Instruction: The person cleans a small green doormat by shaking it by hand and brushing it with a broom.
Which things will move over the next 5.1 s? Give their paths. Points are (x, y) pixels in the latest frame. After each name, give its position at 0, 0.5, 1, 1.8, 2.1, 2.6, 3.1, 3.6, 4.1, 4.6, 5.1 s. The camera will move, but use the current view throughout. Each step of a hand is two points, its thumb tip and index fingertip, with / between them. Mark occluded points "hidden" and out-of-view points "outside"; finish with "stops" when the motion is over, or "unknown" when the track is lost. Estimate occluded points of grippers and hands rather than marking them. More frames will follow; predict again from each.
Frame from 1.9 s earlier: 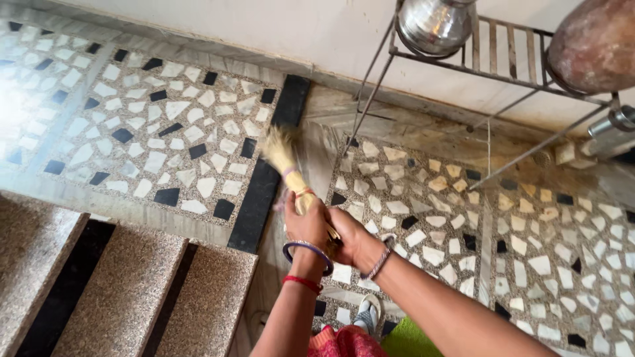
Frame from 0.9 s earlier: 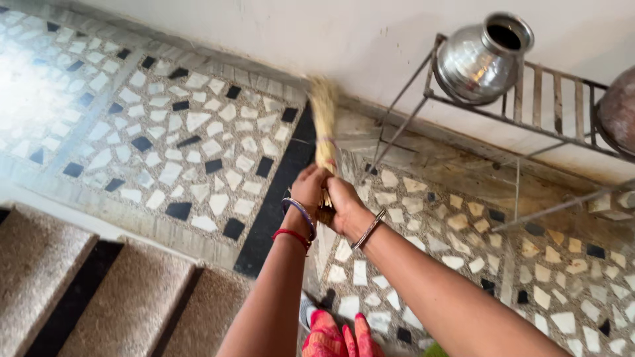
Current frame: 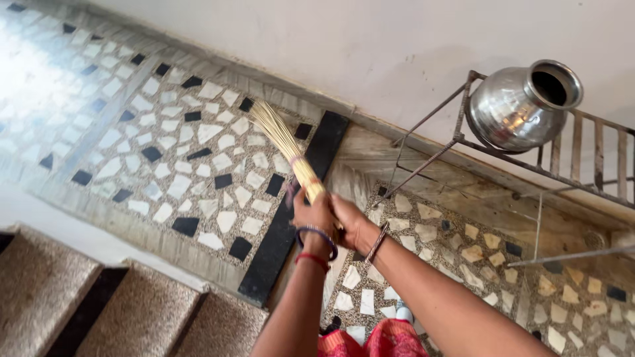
straw hand broom: (297, 162) (325, 198) (300, 204) (420, 272) hidden hidden hidden (332, 257) (428, 220) (370, 224) (303, 228)
left hand: (325, 199)/(307, 193) (342, 219)/(342, 219) (319, 194)/(330, 191) (375, 271)/(381, 229) (333, 268)/(338, 238) (335, 211)/(335, 197) (305, 191)/(314, 175) (307, 216)/(311, 211) (327, 185)/(330, 178) (317, 191)/(318, 184) (300, 195)/(297, 195)
right hand: (322, 195)/(307, 205) (343, 228)/(338, 234) (343, 223)/(336, 223) (486, 294)/(420, 304) (426, 319)/(412, 305) (422, 241)/(415, 232) (435, 204)/(423, 185) (410, 242)/(394, 226) (417, 202)/(416, 191) (440, 216)/(428, 200) (399, 222)/(393, 209)

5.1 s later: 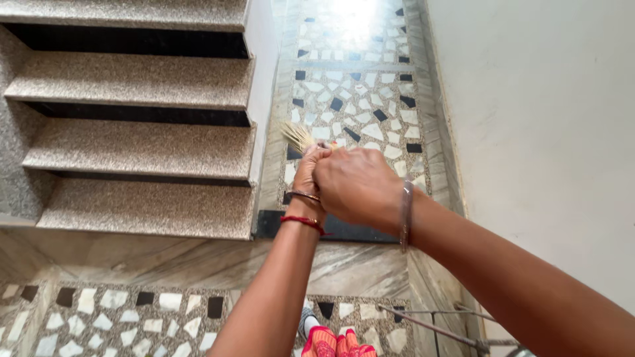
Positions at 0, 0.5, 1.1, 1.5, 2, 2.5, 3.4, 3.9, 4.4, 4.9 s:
straw hand broom: (303, 141) (280, 137) (260, 134) (285, 124) (282, 159) (318, 126) (350, 133) (345, 135) (344, 178) (355, 151)
left hand: (328, 148)/(327, 146) (295, 119)/(300, 118) (308, 139)/(310, 140) (314, 160)/(305, 144) (302, 179)/(302, 183) (314, 164)/(318, 165) (333, 160)/(333, 166) (345, 160)/(340, 162) (319, 200)/(322, 209) (333, 177)/(333, 183)
right hand: (330, 183)/(339, 183) (279, 111)/(287, 120) (284, 137)/(288, 140) (298, 178)/(296, 159) (288, 186)/(292, 182) (299, 178)/(316, 167) (317, 165)/(328, 167) (337, 160)/(335, 161) (312, 201)/(318, 205) (326, 183)/(327, 185)

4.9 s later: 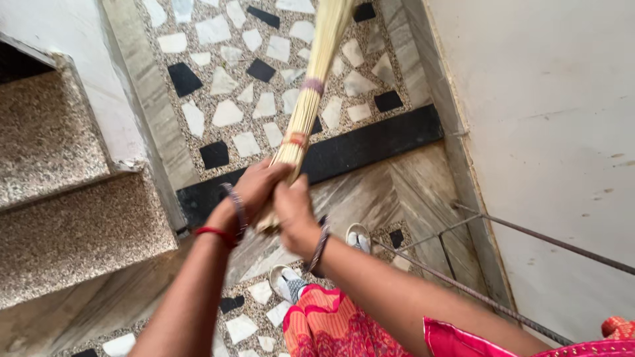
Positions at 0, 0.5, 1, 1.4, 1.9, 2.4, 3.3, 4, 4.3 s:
straw hand broom: (314, 86) (218, 130) (271, 38) (293, 3) (312, 76) (315, 38) (372, 53) (313, 96) (274, 91)
left hand: (289, 164)/(290, 170) (197, 191)/(212, 200) (279, 105)/(273, 83) (305, 97)/(293, 28) (376, 125)/(385, 66) (375, 124)/(386, 59) (370, 110)/(345, 58) (310, 114)/(278, 85) (295, 106)/(262, 81)
right hand: (278, 180)/(279, 177) (182, 208)/(184, 210) (282, 100)/(287, 82) (367, 85)/(329, 39) (427, 138)/(387, 121) (399, 126)/(371, 118) (484, 115)/(448, 114) (398, 177)/(372, 170) (332, 165)/(311, 155)

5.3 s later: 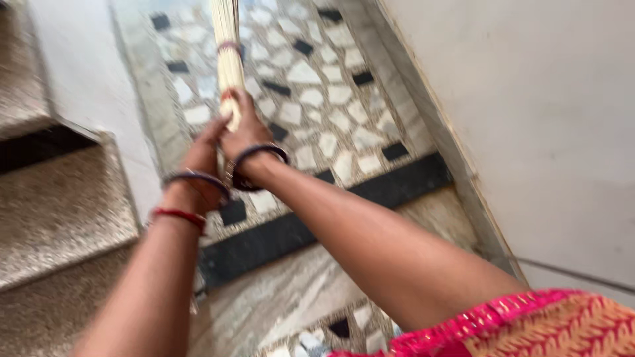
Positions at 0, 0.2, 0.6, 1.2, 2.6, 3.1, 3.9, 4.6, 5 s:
straw hand broom: (229, 50) (270, 49) (307, 90) (362, 163) (236, 192) (228, 95) (237, 137) (424, 15) (460, 39)
left hand: (228, 114)/(243, 124) (244, 86)/(257, 101) (285, 117)/(296, 110) (292, 229)/(314, 187) (183, 215)/(204, 203) (216, 134)/(227, 130) (222, 181)/(228, 163) (415, 102)/(403, 89) (455, 77)/(456, 99)
right hand: (222, 125)/(231, 89) (241, 101)/(256, 59) (262, 120)/(272, 93) (282, 222)/(306, 192) (161, 224)/(190, 216) (204, 143)/(199, 145) (211, 185)/(211, 185) (409, 119)/(425, 73) (453, 80)/(445, 102)

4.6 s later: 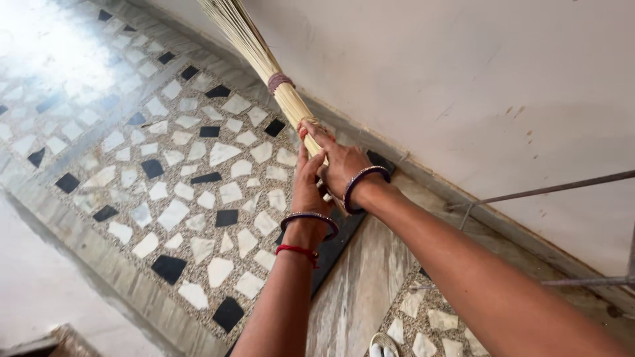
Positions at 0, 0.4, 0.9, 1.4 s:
straw hand broom: (280, 84) (319, 85) (357, 93) (352, 111)
left hand: (316, 153)/(303, 142) (334, 115)/(349, 125) (378, 104)/(388, 119) (382, 129)/(393, 140)
right hand: (321, 166)/(311, 123) (334, 117)/(342, 133) (376, 133)/(375, 139) (389, 157)/(390, 159)

